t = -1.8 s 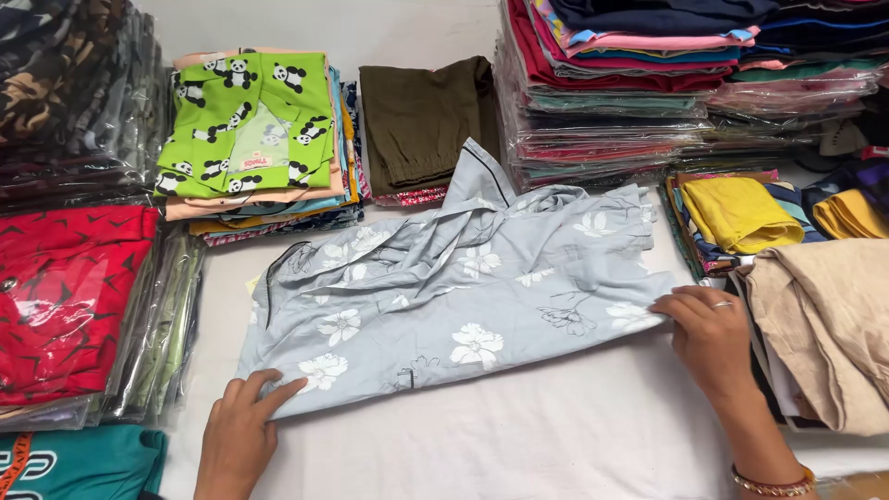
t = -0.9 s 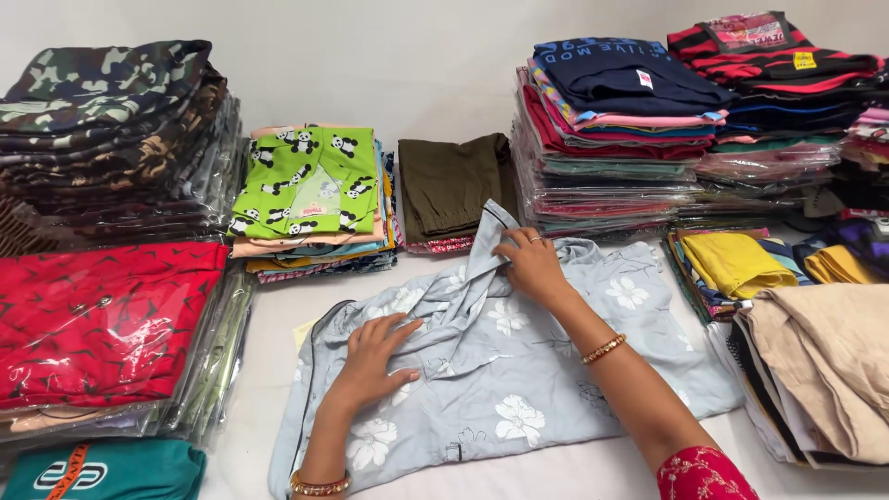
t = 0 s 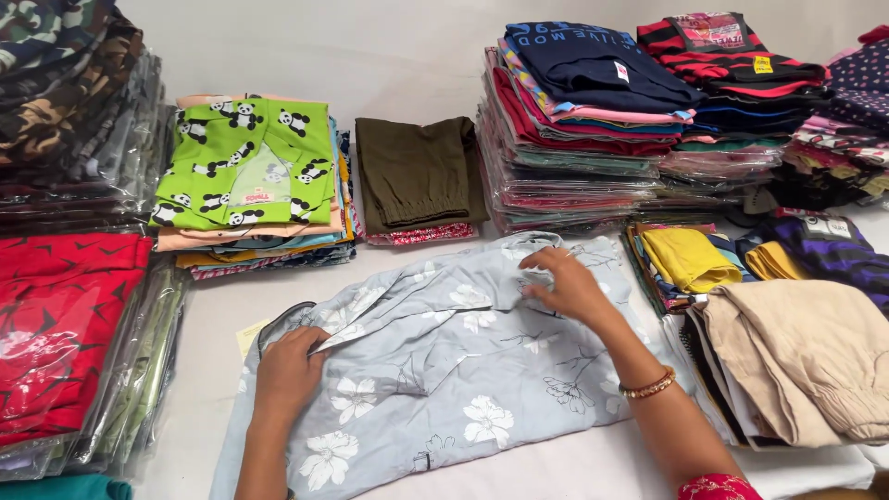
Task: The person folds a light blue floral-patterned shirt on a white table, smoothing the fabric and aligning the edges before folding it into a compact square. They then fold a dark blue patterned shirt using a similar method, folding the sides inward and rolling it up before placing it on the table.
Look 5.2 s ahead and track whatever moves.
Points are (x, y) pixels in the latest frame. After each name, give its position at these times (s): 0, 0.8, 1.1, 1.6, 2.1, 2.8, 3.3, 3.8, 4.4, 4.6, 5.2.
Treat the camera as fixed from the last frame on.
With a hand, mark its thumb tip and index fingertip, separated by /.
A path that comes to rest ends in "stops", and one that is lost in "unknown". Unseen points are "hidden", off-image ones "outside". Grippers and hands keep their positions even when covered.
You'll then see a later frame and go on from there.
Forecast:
light blue floral shirt: (451, 364) (456, 364) (447, 362) (455, 359) (434, 351) (428, 351) (430, 351) (435, 364) (445, 373) stops
left hand: (326, 351)/(326, 338) (306, 366)/(297, 353) (301, 364)/(297, 351) (270, 425)/(271, 401) (253, 445)/(249, 413) (234, 457)/(230, 431) unknown
right hand: (526, 284)/(526, 266) (531, 299)/(527, 289) (545, 243)/(547, 242) (602, 239)/(609, 241) (616, 376)/(588, 341) (640, 393)/(602, 356) (636, 374)/(625, 357) (638, 398)/(599, 361) (537, 329)/(526, 302) stops

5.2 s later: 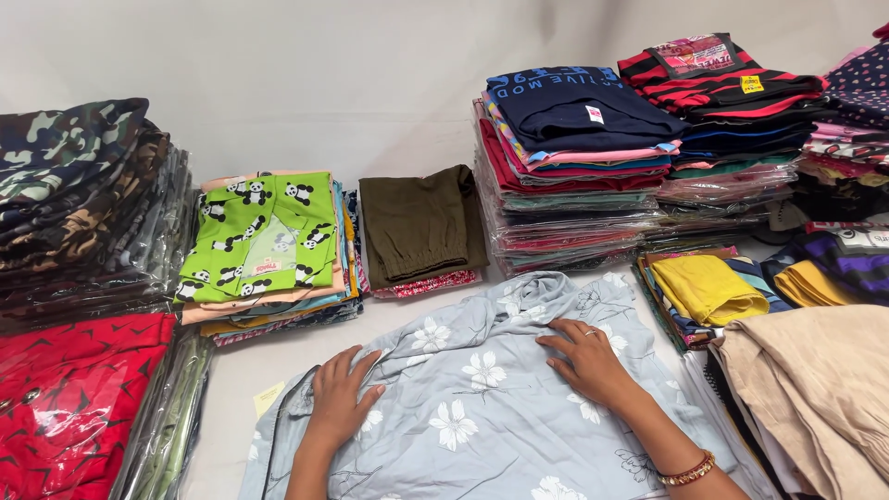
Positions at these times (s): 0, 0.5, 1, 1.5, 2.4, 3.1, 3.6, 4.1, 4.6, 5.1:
light blue floral shirt: (463, 410) (461, 403) (462, 401) (466, 405) (464, 403) (466, 400) (467, 398) (465, 416) (467, 391) (473, 416)
left hand: (382, 388)/(376, 353) (381, 387)/(377, 350) (381, 387)/(378, 348) (380, 387)/(375, 352) (378, 388)/(374, 351) (368, 367)/(353, 335) (338, 352)/(333, 351) (319, 364)/(314, 364) (293, 314)/(294, 316) (283, 415)/(288, 415)
right hand: (550, 363)/(540, 339) (548, 361)/(537, 337) (546, 361)/(535, 338) (544, 359)/(535, 338) (541, 357)/(533, 338) (574, 288)/(578, 273) (583, 288)/(579, 277) (575, 297)/(562, 277) (604, 264)/(598, 255) (654, 376)/(629, 353)

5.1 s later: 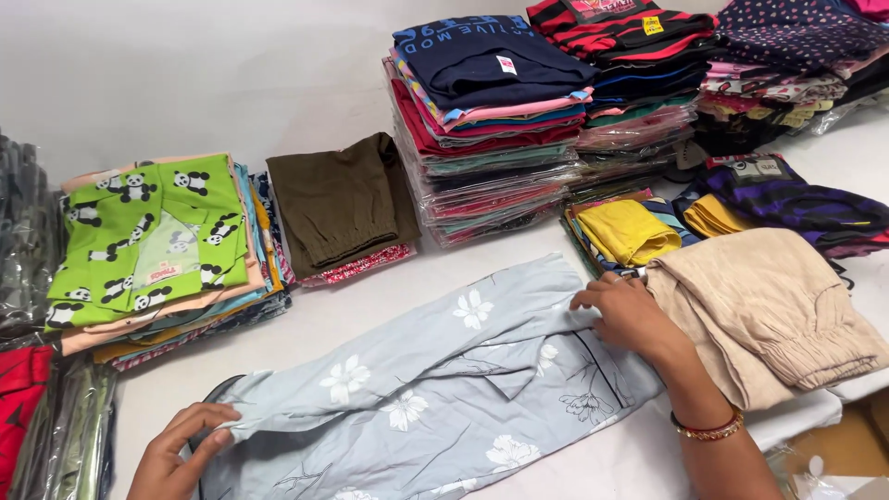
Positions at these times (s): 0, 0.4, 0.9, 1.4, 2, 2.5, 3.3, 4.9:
light blue floral shirt: (431, 396) (417, 403) (450, 399) (439, 405) (406, 387) (409, 378) (410, 370) (441, 392)
left hand: (227, 434)/(233, 432) (256, 404)/(239, 363) (243, 406)/(260, 364) (179, 415)/(180, 404) (300, 399)/(297, 371) (292, 373)/(285, 371) (268, 327)/(261, 331) (278, 412)/(295, 355)
right hand: (599, 326)/(575, 308) (540, 279)/(528, 249) (558, 283)/(563, 258) (562, 265)/(568, 250) (553, 267)/(546, 251) (554, 227)/(557, 224) (542, 195)/(543, 198) unknown

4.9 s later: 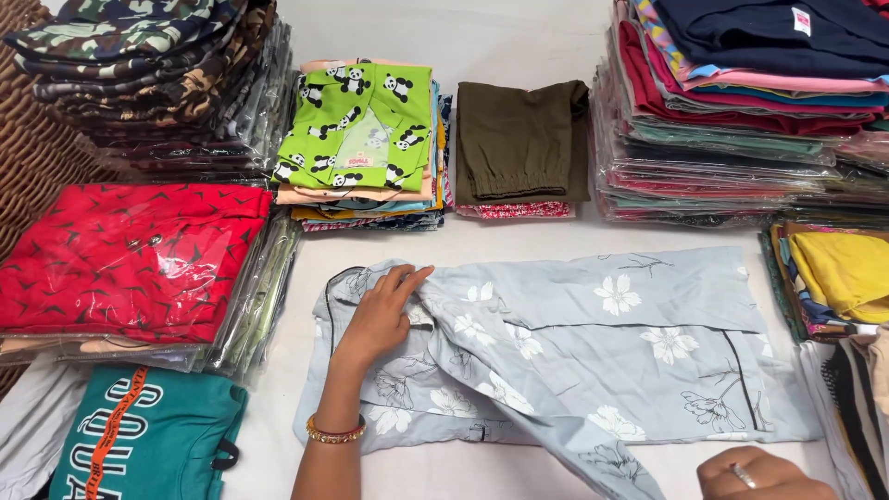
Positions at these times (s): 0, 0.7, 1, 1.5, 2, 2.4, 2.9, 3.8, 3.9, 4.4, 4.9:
light blue floral shirt: (549, 354) (556, 352) (511, 347) (506, 346) (501, 351) (509, 347) (509, 350) (528, 354) (533, 355) (517, 365) (533, 365)
left hand: (398, 313)/(427, 270) (373, 323)/(377, 307) (369, 322)/(374, 310) (348, 316)/(353, 308) (341, 327)/(351, 315) (341, 325)/(359, 315) (347, 316)/(354, 310) (355, 315)/(356, 288) (341, 315)/(350, 285) (313, 314)/(349, 282) (313, 290)/(317, 274)

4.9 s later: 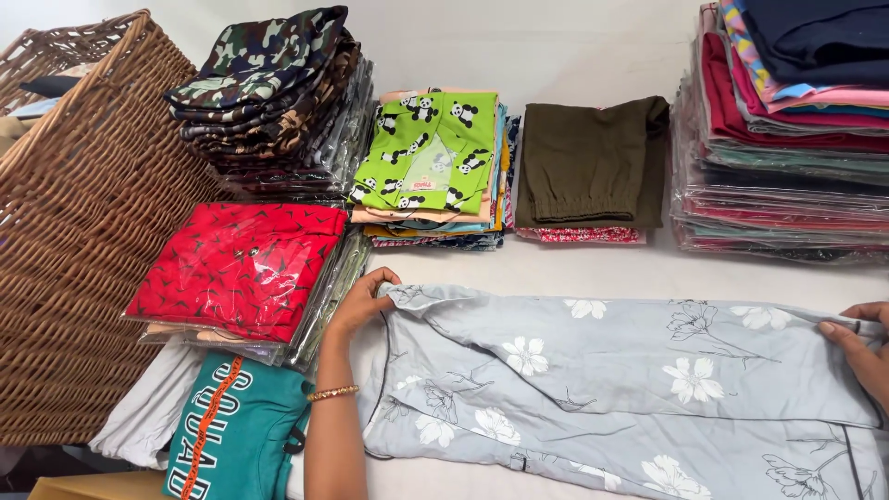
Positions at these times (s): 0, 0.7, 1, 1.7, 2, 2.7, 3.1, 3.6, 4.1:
light blue floral shirt: (611, 392) (608, 394) (606, 388) (601, 385) (612, 396) (574, 350) (573, 343) (570, 347) (551, 349)
left hand: (395, 303)/(399, 288) (411, 310)/(430, 272) (402, 310)/(419, 276) (371, 390)/(376, 370) (405, 389)/(408, 367) (514, 364)/(538, 335) (536, 361)/(557, 350) (807, 363)/(836, 347) (728, 332)/(759, 334)
right hand: (824, 321)/(845, 325) (789, 328)/(796, 302) (783, 329)/(786, 306) (776, 318)/(781, 302) (692, 394)/(671, 370) (779, 414)/(764, 391) (871, 360)/outside (871, 371)/outside (759, 396)/(751, 323)

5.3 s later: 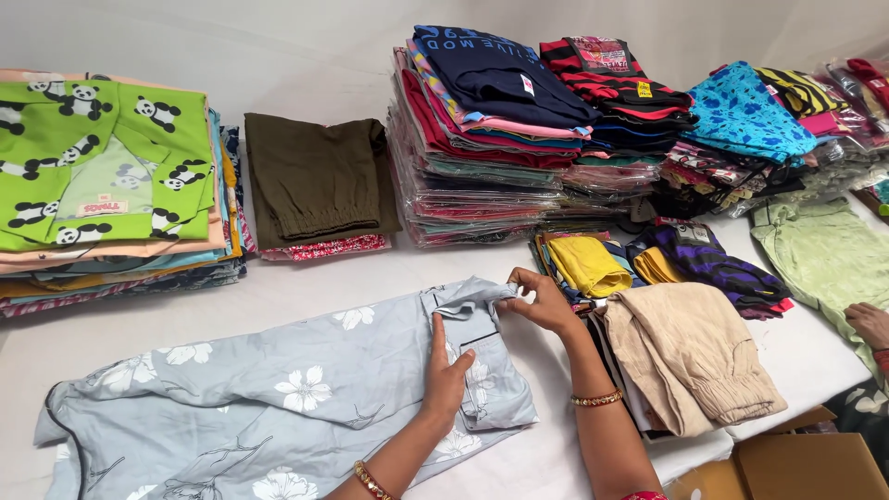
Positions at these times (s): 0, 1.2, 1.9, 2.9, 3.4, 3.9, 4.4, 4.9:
light blue floral shirt: (292, 406) (296, 406) (291, 403) (281, 407) (285, 405) (286, 412) (261, 429) (222, 443)
left hand: (473, 353)/(438, 315) (458, 332)/(430, 309) (457, 348)/(428, 304) (451, 364)/(421, 311) (472, 412)/(478, 393) (411, 348)/(418, 332) (365, 402)/(353, 348) (271, 491)/(230, 407)
right hand: (504, 307)/(509, 293) (480, 319)/(472, 293) (471, 350)/(471, 335) (453, 350)/(445, 328) (464, 327)/(464, 308) (443, 347)/(442, 298) (366, 329)/(325, 331) (250, 340)/(232, 332)

